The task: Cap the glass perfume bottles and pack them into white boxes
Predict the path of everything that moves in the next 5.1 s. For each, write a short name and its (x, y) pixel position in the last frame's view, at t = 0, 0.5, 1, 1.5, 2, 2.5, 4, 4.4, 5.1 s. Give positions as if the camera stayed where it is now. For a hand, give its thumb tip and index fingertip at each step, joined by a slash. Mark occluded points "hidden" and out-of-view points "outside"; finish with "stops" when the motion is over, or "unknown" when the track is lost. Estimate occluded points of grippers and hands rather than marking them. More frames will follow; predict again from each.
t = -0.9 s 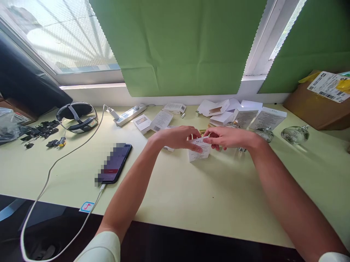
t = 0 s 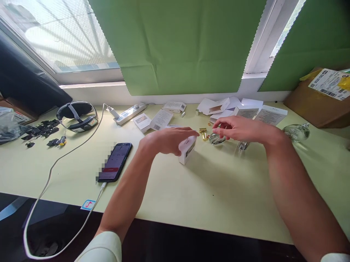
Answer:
white perfume box with green picture: (187, 149) (186, 144) (184, 143) (182, 121) (183, 114) (184, 120) (191, 111) stops
left hand: (180, 153)/(198, 136) (188, 150)/(192, 131) (183, 142)/(186, 131) (182, 117)/(180, 107) (181, 110)/(181, 103) (182, 116)/(184, 111) (185, 107)/(188, 103) (212, 135)/(209, 124) (231, 110)/(230, 100)
right hand: (212, 131)/(215, 133) (212, 132)/(214, 133) (217, 125)/(218, 127) (275, 83)/(271, 86) (283, 80)/(278, 85) (285, 78)/(276, 84) unknown

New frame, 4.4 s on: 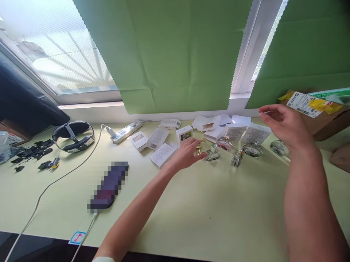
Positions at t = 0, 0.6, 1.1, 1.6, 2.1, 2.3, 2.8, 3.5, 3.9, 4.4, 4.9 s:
white perfume box with flower picture: (209, 124) (209, 124) (209, 124) (209, 124) (209, 124) (213, 120) (210, 113) (204, 164) (204, 155) (198, 167) (202, 196)
left hand: (207, 154)/(203, 142) (222, 129)/(221, 119) (237, 127)/(239, 126) (211, 134)/(220, 126) (212, 134)/(216, 131) (210, 135)/(215, 131) (205, 116)/(210, 112) (200, 147)/(203, 136) (191, 140)/(194, 131) (182, 163)/(181, 167) (175, 145)/(179, 143)
right hand: (259, 115)/(259, 110) (263, 111)/(263, 104) (276, 108)/(275, 104) (275, 107)/(272, 104) (272, 107)/(269, 104) (272, 107)/(270, 103) (269, 107)/(267, 103) (217, 156)/(204, 146) (218, 151)/(207, 139) (207, 177)/(193, 146) (197, 182)/(189, 158)

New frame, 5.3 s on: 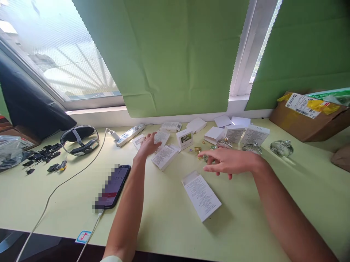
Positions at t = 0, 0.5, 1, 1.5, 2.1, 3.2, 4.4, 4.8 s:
plain white cardboard box liner: (215, 135) (215, 135) (215, 135) (218, 134) (213, 166) (204, 144) (201, 144) (198, 141)
left hand: (161, 143)/(158, 133) (160, 139)/(155, 131) (207, 137)/(210, 133) (212, 133)/(212, 134) (201, 148)/(191, 155) (193, 142)/(196, 124) (197, 144)/(198, 122) (198, 146)/(196, 121)
right hand: (205, 169)/(197, 157) (261, 116)/(258, 114) (260, 114)/(258, 112) (260, 113)/(255, 112) (216, 148)/(206, 134) (205, 142)/(199, 127) (201, 143)/(199, 124) (204, 130)/(200, 122)

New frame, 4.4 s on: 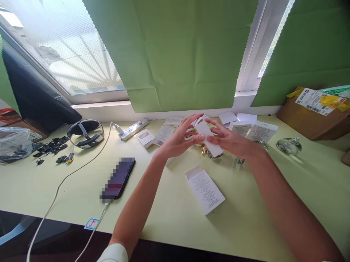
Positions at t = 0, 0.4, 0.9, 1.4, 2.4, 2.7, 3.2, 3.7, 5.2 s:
white perfume box with flower picture: (206, 191) (206, 191) (206, 191) (206, 190) (197, 162) stops
plain white cardboard box liner: (208, 137) (205, 134) (204, 140) (212, 136) (205, 129) (202, 134) (194, 140) (198, 142) (193, 142)
left hand: (203, 138)/(204, 116) (204, 140)/(202, 115) (202, 148)/(203, 115) (196, 178)/(192, 173) (193, 154)/(196, 152) (193, 155)/(194, 151) (191, 159)/(198, 149) (189, 158)/(197, 153) (189, 154)/(197, 148)
right hand: (207, 137)/(204, 119) (210, 123)/(206, 116) (208, 129)/(199, 127) (217, 135)/(212, 127) (216, 129)/(215, 125) (212, 137)/(211, 130) (203, 144)/(203, 138) (208, 149)/(213, 142) (202, 147)/(204, 140)

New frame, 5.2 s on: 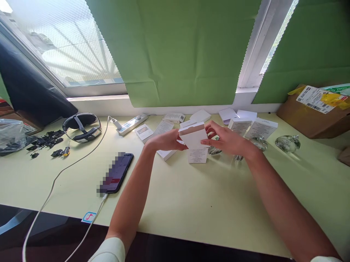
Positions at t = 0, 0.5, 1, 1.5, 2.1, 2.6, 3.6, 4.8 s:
plain white cardboard box liner: (194, 136) (194, 136) (193, 137) (196, 140) (195, 142) (196, 144) (197, 147) (200, 150)
right hand: (202, 142)/(204, 135) (202, 144)/(202, 135) (202, 145)/(205, 137) (202, 150)/(205, 142) (204, 146)/(210, 149) (204, 145)/(207, 148) (202, 144)/(205, 149) (204, 155)/(203, 149)

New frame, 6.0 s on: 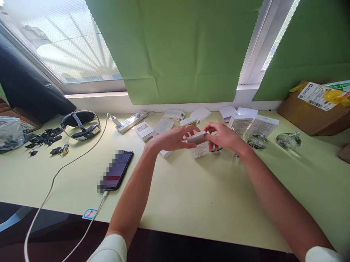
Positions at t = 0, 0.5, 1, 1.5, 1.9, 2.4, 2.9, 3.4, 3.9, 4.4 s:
white perfume box with flower picture: (200, 146) (188, 152) (189, 153) (195, 154) (200, 157) (202, 150) stops
plain white cardboard box liner: (197, 138) (189, 145) (190, 146) (197, 142) hidden hidden hidden hidden hidden hidden
oval glass perfume bottle with silver cap: (215, 148) (215, 148) (215, 145) (220, 131) (201, 137) (199, 134) (200, 135) (198, 137) stops
left hand: (197, 146)/(200, 133) (181, 141)/(192, 135) (181, 140)/(191, 136) (186, 139)/(195, 136) (191, 144)/(192, 144) (189, 140)/(193, 141) (190, 138)/(194, 141) (189, 137)/(198, 136) (190, 136)/(198, 136) (192, 136)/(198, 138)
right hand: (204, 136)/(203, 135) (227, 129)/(224, 125) (219, 148)/(213, 140) (223, 135)/(223, 132) (207, 142)/(212, 137) (206, 136)/(209, 133) (207, 135)/(211, 134) (205, 137)/(208, 136) (203, 138)/(213, 140) (202, 141)/(211, 141)

